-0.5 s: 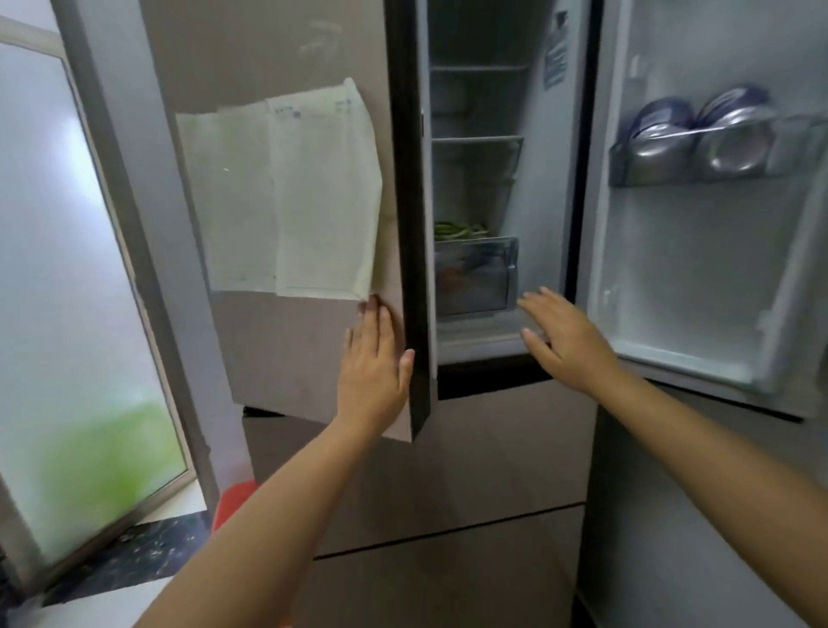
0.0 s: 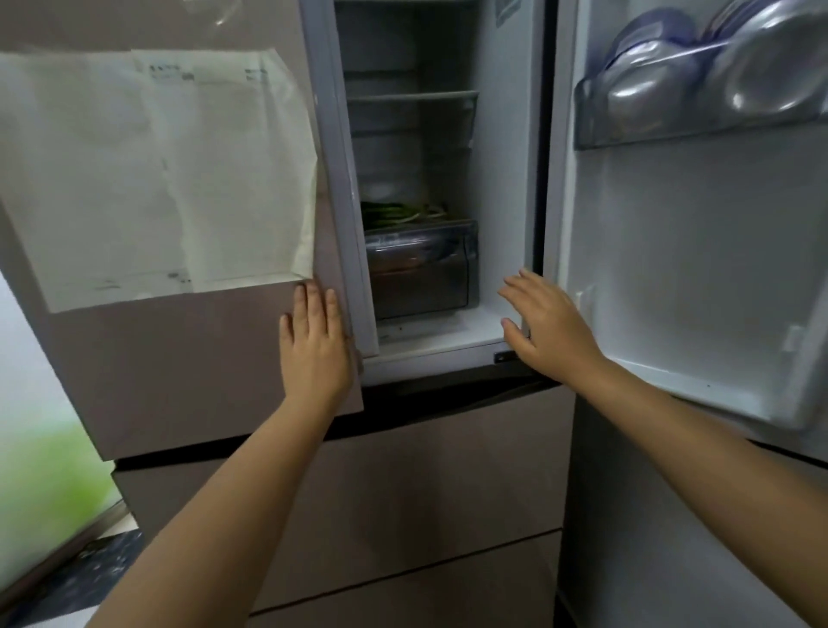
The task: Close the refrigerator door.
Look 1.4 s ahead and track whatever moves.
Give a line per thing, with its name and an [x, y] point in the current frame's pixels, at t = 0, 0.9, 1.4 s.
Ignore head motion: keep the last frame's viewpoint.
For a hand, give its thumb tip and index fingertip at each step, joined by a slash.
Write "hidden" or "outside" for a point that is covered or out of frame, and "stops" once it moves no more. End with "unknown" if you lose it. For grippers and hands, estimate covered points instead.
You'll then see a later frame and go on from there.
beige refrigerator door with wide paper sheet: [175, 207] [344, 238] [344, 238]
beige refrigerator door with can shelf: [705, 201] [798, 190] [599, 199]
left hand: [345, 334]/[321, 279] [608, 362]/[583, 300] [364, 323]/[336, 259]
right hand: [504, 325]/[500, 295] outside [503, 363]/[551, 289]

